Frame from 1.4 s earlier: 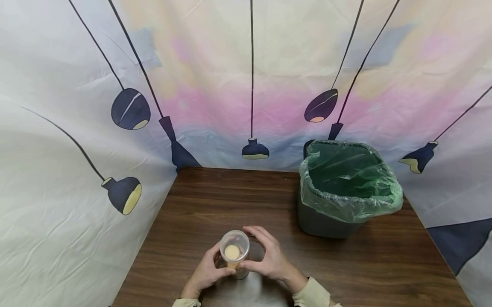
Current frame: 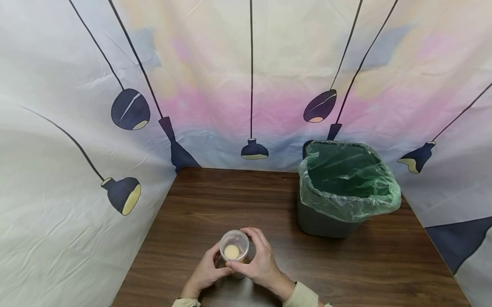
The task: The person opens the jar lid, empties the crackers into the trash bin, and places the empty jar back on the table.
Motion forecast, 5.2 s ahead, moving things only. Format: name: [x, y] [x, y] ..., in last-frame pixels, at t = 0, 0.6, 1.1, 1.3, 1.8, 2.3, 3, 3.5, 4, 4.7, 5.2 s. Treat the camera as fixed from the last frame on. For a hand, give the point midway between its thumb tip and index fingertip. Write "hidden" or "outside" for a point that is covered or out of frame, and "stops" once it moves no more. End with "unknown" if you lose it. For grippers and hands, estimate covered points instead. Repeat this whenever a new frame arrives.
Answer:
round translucent jar lid: [234, 245] [235, 245] [234, 245] [234, 245] [234, 232] [235, 231] [239, 223] [243, 219] [246, 217] [250, 218] [251, 220]
right hand: [228, 247] [228, 247] [228, 246] [228, 246] [228, 234] [229, 231] [233, 224] [236, 220] [241, 218] [244, 218] [245, 220]

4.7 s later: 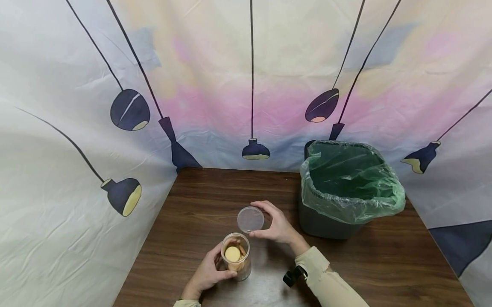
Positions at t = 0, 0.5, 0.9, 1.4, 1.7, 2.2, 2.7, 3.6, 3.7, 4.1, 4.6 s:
round translucent jar lid: [251, 220] [252, 221] [253, 222] [255, 223] [254, 224] [256, 225] [255, 226] stops
right hand: [245, 220] [246, 221] [246, 223] [248, 223] [248, 224] [249, 225] [248, 227] stops

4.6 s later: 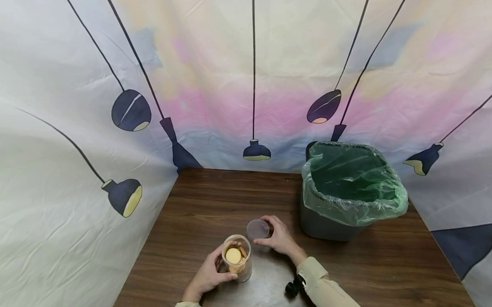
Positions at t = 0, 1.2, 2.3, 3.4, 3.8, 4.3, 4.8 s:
right hand: [251, 231] [252, 233] [251, 235] [249, 240] stops

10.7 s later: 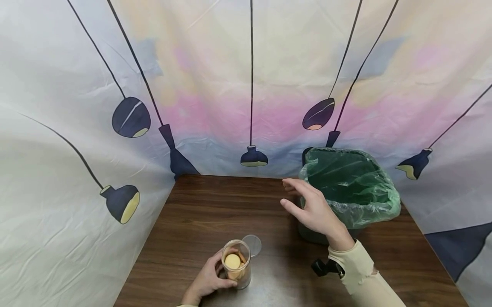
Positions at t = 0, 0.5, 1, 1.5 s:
right hand: [276, 192] [283, 187] [297, 182] [311, 177]

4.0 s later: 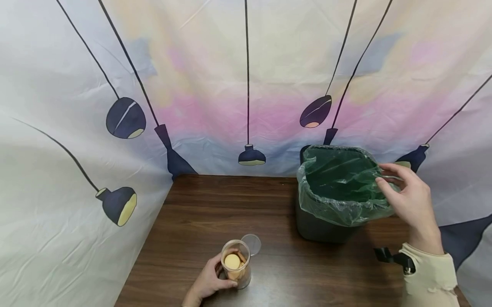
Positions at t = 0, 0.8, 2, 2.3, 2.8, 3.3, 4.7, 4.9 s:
right hand: [374, 172] [382, 175] [384, 184] stops

